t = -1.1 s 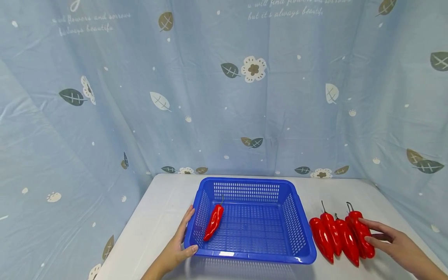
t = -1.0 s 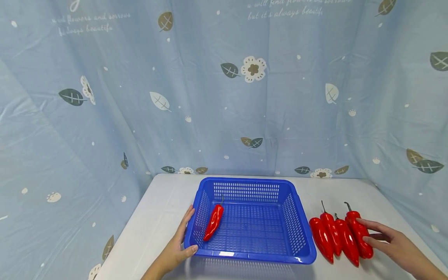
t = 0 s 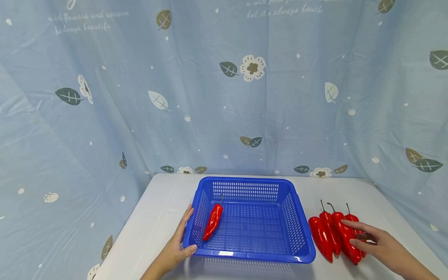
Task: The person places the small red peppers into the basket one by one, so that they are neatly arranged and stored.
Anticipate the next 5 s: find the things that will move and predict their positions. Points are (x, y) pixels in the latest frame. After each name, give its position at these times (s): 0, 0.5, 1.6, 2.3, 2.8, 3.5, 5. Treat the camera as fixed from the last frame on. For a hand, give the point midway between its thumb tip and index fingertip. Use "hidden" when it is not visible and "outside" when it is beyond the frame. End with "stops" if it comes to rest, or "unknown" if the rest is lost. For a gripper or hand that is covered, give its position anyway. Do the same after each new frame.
red pepper with curved stem: (346, 236) (340, 235) (326, 235) (315, 231) (307, 228) (297, 222) (275, 208)
right hand: (347, 234) (342, 236) (329, 232) (317, 230) (308, 227) (296, 221) (273, 207)

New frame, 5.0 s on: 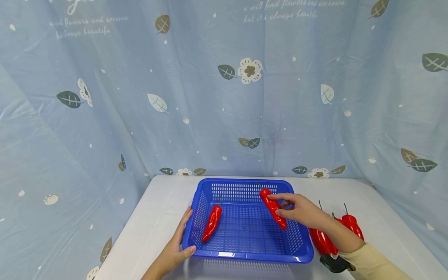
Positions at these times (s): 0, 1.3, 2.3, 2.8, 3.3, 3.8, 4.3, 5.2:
red pepper with curved stem: (273, 208) (261, 205) (250, 212) (245, 215) (240, 217) (234, 218) (227, 219) (224, 224)
right hand: (271, 207) (258, 205) (246, 211) (240, 215) (234, 218) (228, 219) (222, 219) (222, 223)

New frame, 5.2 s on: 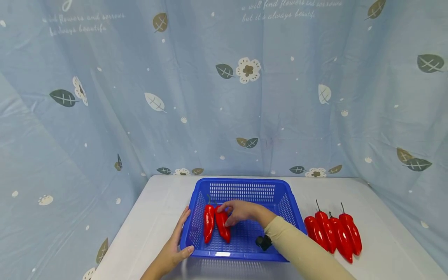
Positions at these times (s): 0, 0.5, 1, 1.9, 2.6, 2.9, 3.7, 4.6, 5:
right hand: (220, 223) (220, 223) (221, 221) (225, 219) (230, 218) (234, 215) (245, 211) (254, 209) (260, 210)

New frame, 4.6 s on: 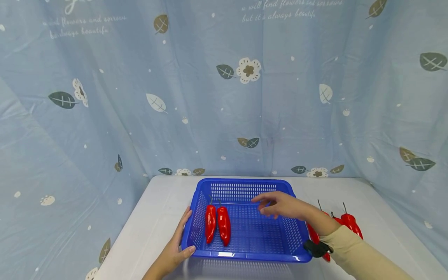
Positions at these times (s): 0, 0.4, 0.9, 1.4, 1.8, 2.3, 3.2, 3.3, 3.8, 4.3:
right hand: (255, 209) (261, 210) (273, 203) (285, 203) (295, 202) (308, 206) (330, 213) (332, 214) (341, 216) (349, 222)

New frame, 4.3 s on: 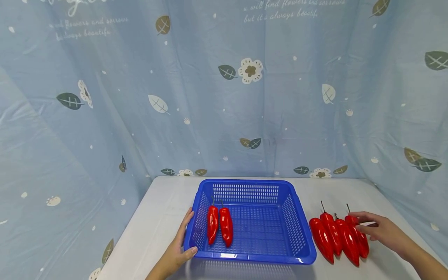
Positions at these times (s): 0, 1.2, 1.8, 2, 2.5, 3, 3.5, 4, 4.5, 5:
red pepper with long thin stem: (358, 236) (365, 237) (363, 237) (363, 235) (360, 233) (358, 231) (353, 231) (347, 232) (343, 231) (335, 233)
right hand: (353, 223) (365, 238) (364, 238) (363, 236) (361, 233) (358, 231) (354, 230) (348, 229) (344, 229) (337, 229)

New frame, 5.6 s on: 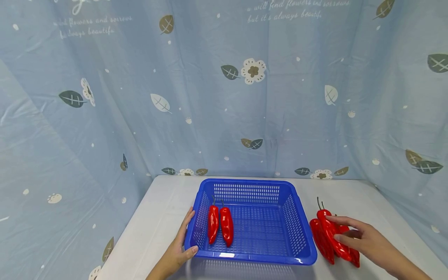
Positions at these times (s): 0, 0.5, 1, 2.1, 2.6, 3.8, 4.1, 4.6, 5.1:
red pepper with long thin stem: (333, 235) (326, 234) (315, 232) (300, 223) (293, 218) (279, 206) (276, 203) (270, 202) (266, 202)
right hand: (332, 230) (325, 229) (313, 226) (298, 220) (290, 214) (275, 202) (272, 199) (267, 199) (262, 200)

